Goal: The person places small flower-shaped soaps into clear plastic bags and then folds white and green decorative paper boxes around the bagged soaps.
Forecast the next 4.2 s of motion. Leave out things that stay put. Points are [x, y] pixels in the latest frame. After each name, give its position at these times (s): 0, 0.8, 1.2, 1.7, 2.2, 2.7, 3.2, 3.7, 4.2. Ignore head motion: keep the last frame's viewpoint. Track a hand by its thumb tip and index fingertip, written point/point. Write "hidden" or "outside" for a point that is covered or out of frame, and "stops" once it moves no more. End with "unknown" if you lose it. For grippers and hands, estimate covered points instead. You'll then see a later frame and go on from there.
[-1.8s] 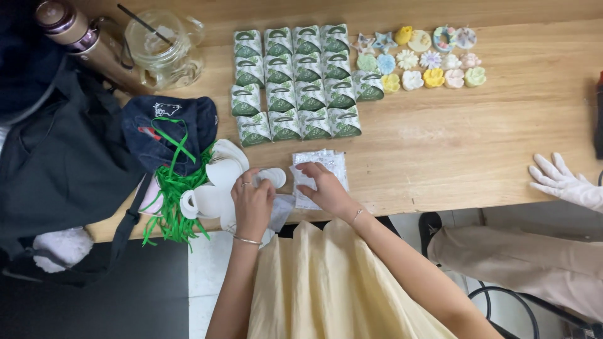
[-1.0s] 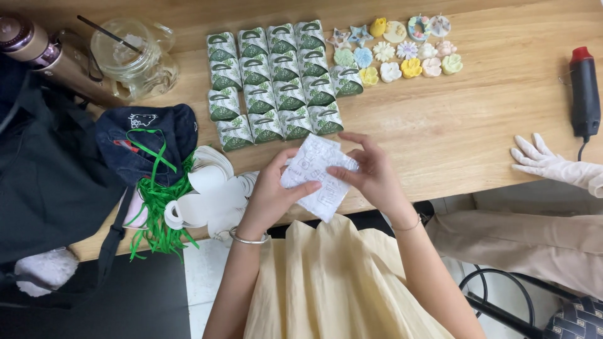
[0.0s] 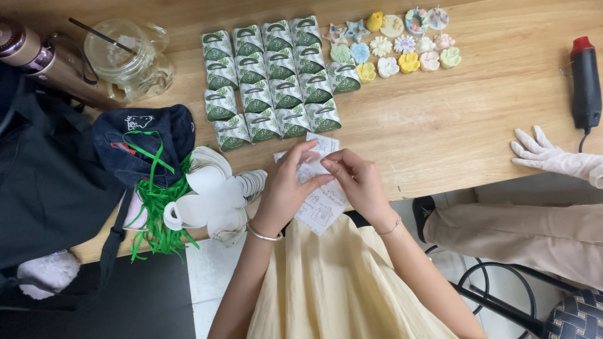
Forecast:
clear printed plastic bag: [318, 196] [319, 182] [324, 182] [331, 188] [346, 190] [323, 160] [305, 175] [313, 168] [303, 170]
pale yellow flower-shaped soap: [366, 72] [366, 72] [366, 72] [366, 72] [366, 72] [366, 72] [366, 75] [389, 83] [372, 100]
left hand: [332, 178]/[312, 140] [316, 163]/[315, 166] [320, 165]/[319, 168] [342, 178]/[345, 168] [342, 223]/[362, 158] [331, 186]/[321, 137] [312, 191]/[301, 147] [319, 185]/[307, 141] [312, 188]/[297, 143]
right hand: [330, 162]/[329, 162] [315, 194]/[320, 174] [315, 198]/[318, 184] [329, 197]/[335, 190] [345, 215]/[335, 205] [393, 95]/[394, 84] [360, 88]/[370, 64] [377, 97]/[397, 76] [357, 129]/[374, 77]

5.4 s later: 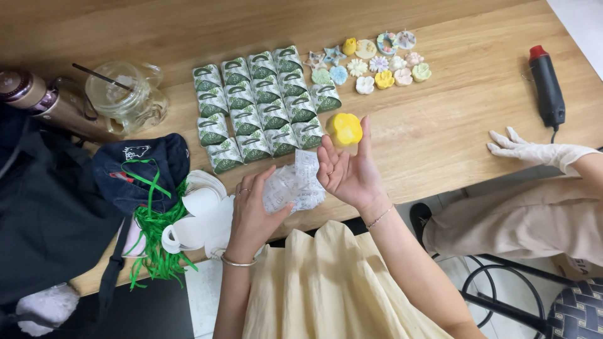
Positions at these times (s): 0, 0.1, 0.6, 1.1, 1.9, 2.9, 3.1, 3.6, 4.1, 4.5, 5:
clear printed plastic bag: [281, 190] [280, 189] [281, 190] [281, 187] [289, 185] [298, 187] [299, 180] [312, 183] [291, 172] [308, 173] [315, 171]
pale yellow flower-shaped soap: [345, 129] [342, 130] [337, 140] [336, 147] [311, 175] [300, 188] [308, 176] [300, 183] [288, 181] [304, 186] [313, 183]
left hand: [290, 207]/[273, 167] [290, 205]/[271, 167] [288, 207]/[272, 167] [287, 205]/[273, 164] [301, 204]/[269, 147] [319, 212]/[268, 150] [278, 174]/[247, 155] [304, 188]/[301, 171] [292, 179]/[291, 166] [286, 179]/[293, 166] [293, 178]/[302, 183]
right hand: [371, 122]/[329, 136] [368, 124]/[330, 139] [359, 134]/[323, 125] [356, 147]/[333, 137] [332, 166]/[318, 172] [316, 179]/[307, 178] [328, 169]/[320, 166] [325, 169]/[320, 171] [372, 151]/[340, 147] [337, 168]/[347, 140] [334, 170]/[356, 129]

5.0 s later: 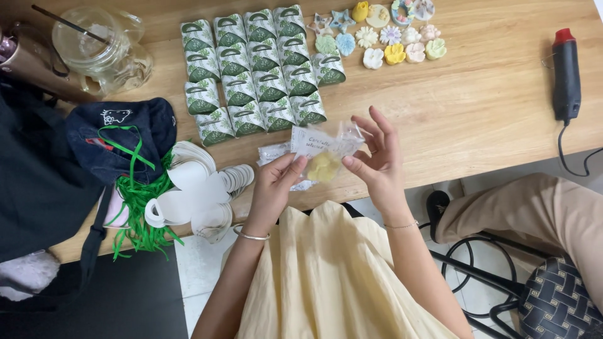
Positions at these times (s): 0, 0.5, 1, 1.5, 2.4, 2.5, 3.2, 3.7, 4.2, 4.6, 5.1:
clear printed plastic bag: [325, 153] [326, 166] [319, 164] [330, 176] [324, 164] [321, 164] [328, 162] [328, 177] [331, 170] [331, 173] [335, 163]
pale yellow flower-shaped soap: [322, 167] [327, 176] [319, 168] [337, 189] [338, 175] [335, 176] [334, 176] [326, 187] [332, 182] [331, 185] [337, 171]
left hand: [300, 160]/[309, 165] [305, 162]/[304, 150] [301, 160]/[290, 139] [337, 201]/[331, 156] [327, 179]/[319, 146] [324, 177]/[316, 147] [338, 186]/[333, 157] [331, 192]/[332, 166] [319, 173]/[329, 165] [319, 172]/[322, 149] [330, 178]/[322, 149]
right hand: [347, 155]/[375, 110] [339, 162]/[352, 122] [341, 156]/[339, 153] [346, 155]/[342, 154] [352, 157]/[352, 157] [352, 155]/[351, 150] [353, 156]/[352, 149] [341, 170]/[331, 165] [352, 160]/[341, 154] [349, 160]/[340, 166] [353, 156]/[342, 157]

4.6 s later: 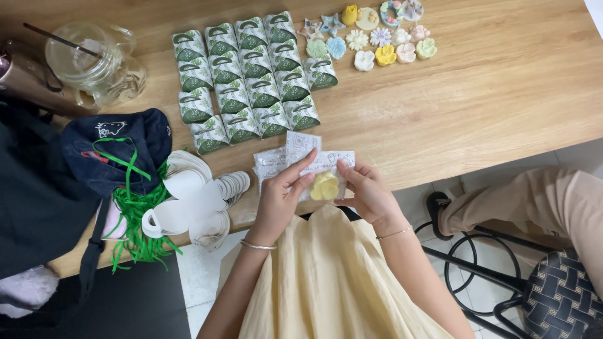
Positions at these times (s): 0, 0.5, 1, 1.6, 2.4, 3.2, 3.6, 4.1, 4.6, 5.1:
clear printed plastic bag: [324, 175] [327, 164] [326, 161] [324, 164] [332, 159] [319, 159] [317, 163] [326, 169] [309, 170] [306, 186]
pale yellow flower-shaped soap: [324, 186] [330, 173] [331, 168] [333, 168] [337, 169] [322, 169] [319, 172] [314, 177] [309, 182] [304, 187]
left hand: [312, 174]/[313, 151] [323, 180]/[315, 151] [316, 166]/[319, 157] [319, 166]/[316, 158] [326, 171]/[316, 155] [308, 159]/[311, 157] [300, 157]/[309, 153] [314, 165]/[297, 168] [294, 167]/[277, 151] [257, 164]/[277, 165]
right hand: [342, 162]/[334, 167] [344, 157]/[334, 159] [351, 153]/[340, 163] [352, 154]/[338, 156] [356, 146]/[345, 157] [345, 145]/[334, 155] [339, 145]/[336, 160] [347, 154]/[350, 164] [347, 153]/[355, 144] [311, 186]/[312, 175]

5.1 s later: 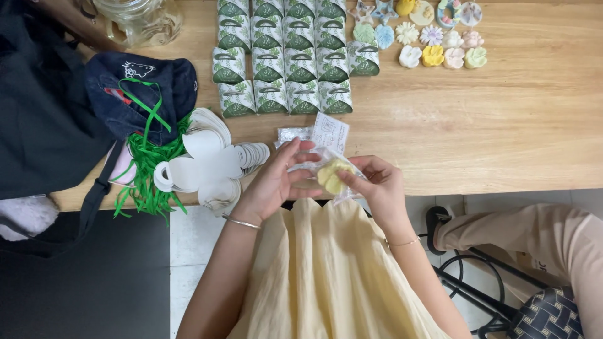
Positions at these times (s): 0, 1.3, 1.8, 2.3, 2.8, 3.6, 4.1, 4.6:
clear printed plastic bag: [336, 175] [329, 179] [345, 170] [348, 161] [345, 163] [359, 154] [353, 155] [364, 158]
pale yellow flower-shaped soap: [334, 176] [329, 180] [346, 171] [347, 162] [344, 164] [358, 160] [352, 157] [363, 161]
white and green paper box: [204, 169] [204, 169] [204, 169] [203, 166] [196, 162] [310, 137] [325, 141] [336, 134]
left hand: [294, 143]/[311, 147] [312, 160]/[301, 158] [278, 148]/[271, 146] [218, 211]/[208, 198] [193, 189]/[184, 195] [326, 211]/[320, 210] [328, 215]/[327, 213] [329, 141]/[324, 125]
right hand: [342, 176]/[344, 165] [336, 178]/[337, 167] [352, 170]/[350, 162] [359, 159]/[358, 157] [357, 162]/[356, 159] [373, 162]/[371, 157] [364, 159]/[355, 156] [379, 159]/[376, 154]

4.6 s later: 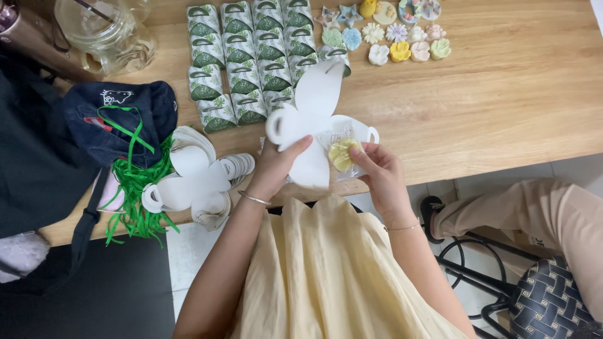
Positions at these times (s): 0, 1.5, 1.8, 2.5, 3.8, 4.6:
clear printed plastic bag: [345, 151] [310, 142] [304, 134] [324, 131] hidden hidden
pale yellow flower-shaped soap: [344, 154] [310, 141] [304, 133] [320, 132] hidden hidden
white and green paper box: [316, 132] [314, 138] [307, 130] [321, 127] [328, 154] [338, 150]
left hand: [308, 139]/[302, 125] [316, 144]/[309, 129] [310, 136]/[303, 121] [322, 133]/[280, 93] [284, 122]/[311, 116] [335, 152]/[343, 141]

